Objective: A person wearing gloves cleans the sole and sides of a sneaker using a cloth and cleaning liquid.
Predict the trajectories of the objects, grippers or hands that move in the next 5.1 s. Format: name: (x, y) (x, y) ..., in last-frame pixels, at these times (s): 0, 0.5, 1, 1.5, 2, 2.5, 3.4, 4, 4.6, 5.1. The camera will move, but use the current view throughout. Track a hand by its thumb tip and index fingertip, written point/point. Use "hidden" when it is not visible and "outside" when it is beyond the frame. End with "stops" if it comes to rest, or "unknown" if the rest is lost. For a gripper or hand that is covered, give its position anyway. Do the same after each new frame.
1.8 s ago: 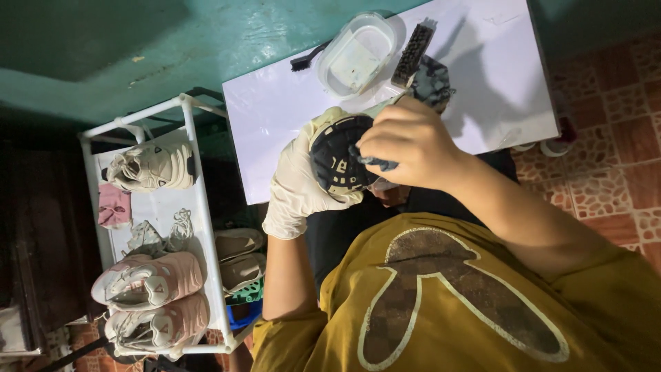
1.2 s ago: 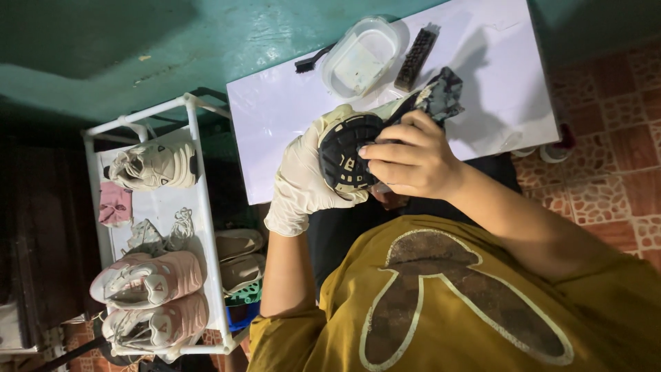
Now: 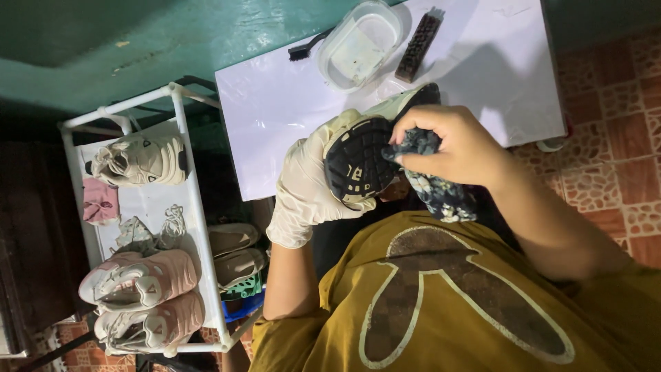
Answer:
white sneaker with black sole: hidden (382, 145) (383, 151) (372, 153) (372, 152) (377, 153) (378, 157) stops
dark blue floral cloth: (429, 170) (438, 170) (439, 174) (452, 140) (421, 140) (425, 161) (434, 140) (442, 140) (446, 134) (439, 143)
right hand: (401, 155)/(395, 140) (400, 159)/(398, 143) (399, 162)/(393, 144) (414, 129)/(415, 110) (387, 131)/(384, 119) (390, 146)/(390, 133) (395, 125)/(394, 115) (399, 133)/(399, 123) (404, 134)/(400, 119) (400, 129)/(398, 115)

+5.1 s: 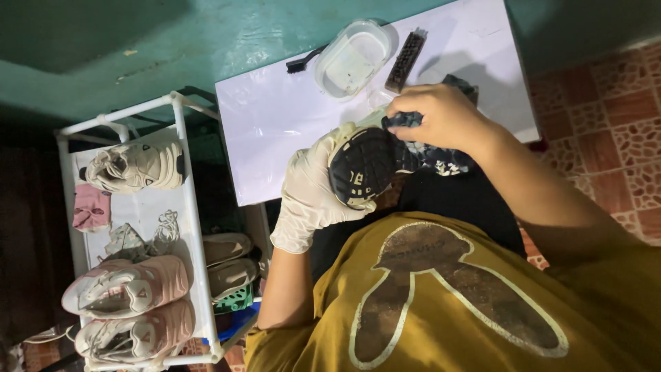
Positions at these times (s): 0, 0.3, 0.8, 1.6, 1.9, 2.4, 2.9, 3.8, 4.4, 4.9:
dark blue floral cloth: (429, 143) (457, 132) (453, 118) (460, 121) (449, 127) (463, 130) (492, 120) (460, 141) (446, 157) (445, 171)
left hand: (361, 193)/(337, 124) (355, 187)/(333, 124) (364, 173)/(346, 121) (350, 163)/(338, 127) (347, 158)/(338, 130) (341, 150)/(338, 130) (335, 147)/(337, 133) (331, 134)/(341, 133) (328, 130)/(343, 137) (327, 131)/(345, 141)
right hand: (392, 131)/(391, 117) (413, 134)/(408, 122) (407, 133)/(401, 124) (413, 137)/(404, 136) (403, 144)/(396, 142) (407, 155)/(401, 155) (428, 152)/(420, 150) (406, 162)/(400, 162) (402, 164)/(395, 171) (397, 175)/(393, 175)

